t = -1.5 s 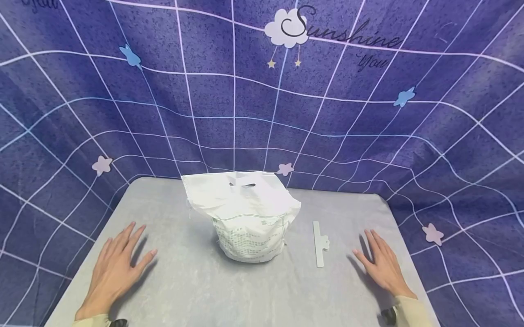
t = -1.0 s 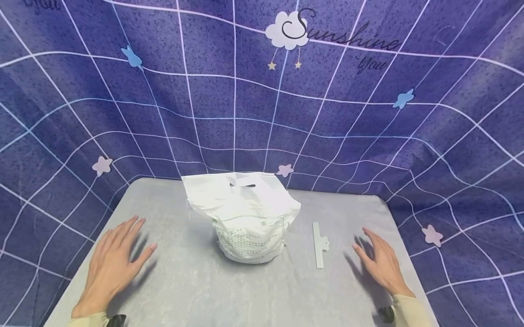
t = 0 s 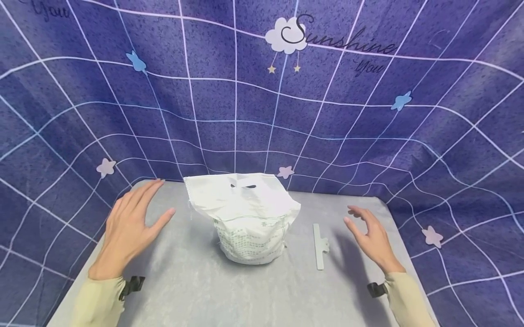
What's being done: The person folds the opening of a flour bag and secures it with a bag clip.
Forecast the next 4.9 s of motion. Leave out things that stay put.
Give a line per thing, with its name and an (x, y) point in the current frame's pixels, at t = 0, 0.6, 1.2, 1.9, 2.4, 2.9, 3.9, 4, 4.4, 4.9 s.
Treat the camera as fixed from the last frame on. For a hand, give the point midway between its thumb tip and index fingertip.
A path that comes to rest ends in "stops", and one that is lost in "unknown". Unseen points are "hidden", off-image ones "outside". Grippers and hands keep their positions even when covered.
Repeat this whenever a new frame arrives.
left hand: (163, 196) (184, 178) (218, 172) (250, 172) (263, 178) (261, 180) (258, 181) (256, 182) stops
right hand: (342, 213) (319, 202) (299, 198) (283, 197) (278, 201) (279, 207) (284, 209) (284, 208) (284, 208) (286, 195)

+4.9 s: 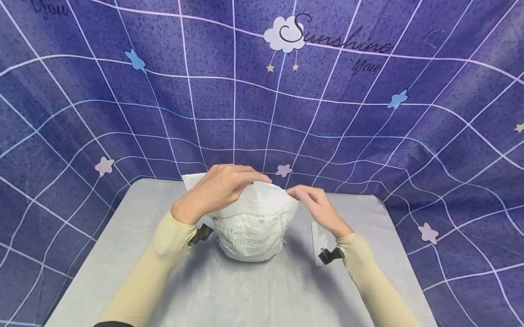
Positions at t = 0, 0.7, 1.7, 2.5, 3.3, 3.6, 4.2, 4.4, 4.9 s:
right hand: (284, 192) (269, 192) (267, 196) (267, 196) (266, 197) (266, 197) (265, 194) (263, 193) (272, 202)

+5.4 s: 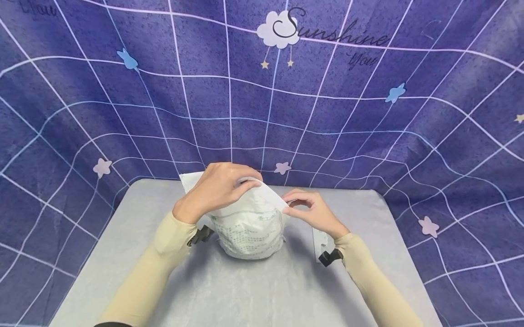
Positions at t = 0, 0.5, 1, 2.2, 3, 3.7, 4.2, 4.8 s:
left hand: (255, 184) (253, 182) (248, 183) stops
right hand: (277, 207) (277, 206) (275, 207) (268, 204) (249, 184) (249, 184) (252, 185) (258, 191)

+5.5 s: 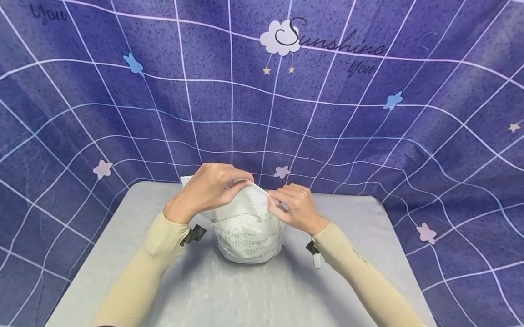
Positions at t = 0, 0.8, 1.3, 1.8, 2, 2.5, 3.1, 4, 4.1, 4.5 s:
left hand: (245, 184) (244, 184) (244, 183) (245, 184) (248, 182) (277, 201) (276, 212) (274, 210) (274, 208) (269, 203)
right hand: (264, 198) (277, 210) (280, 214) stops

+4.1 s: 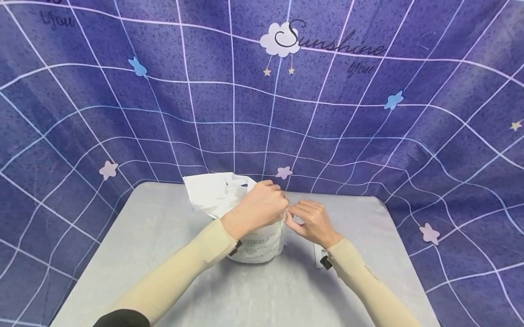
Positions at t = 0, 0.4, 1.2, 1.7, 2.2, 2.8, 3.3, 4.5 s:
left hand: (275, 208) (270, 203) (266, 200) (265, 197) (260, 192) (254, 188) (249, 182) (243, 178)

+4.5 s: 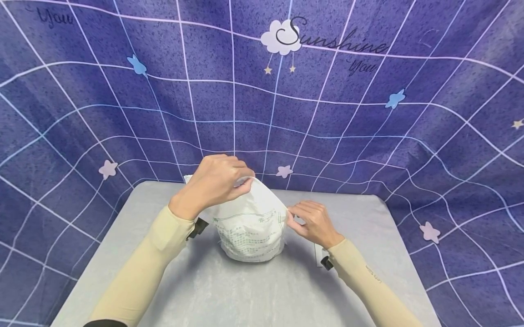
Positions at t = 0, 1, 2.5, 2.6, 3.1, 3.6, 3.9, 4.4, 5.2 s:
right hand: (284, 214) (283, 213) (318, 217) (320, 218) (325, 222) (325, 225) (324, 230) (324, 234) (320, 238)

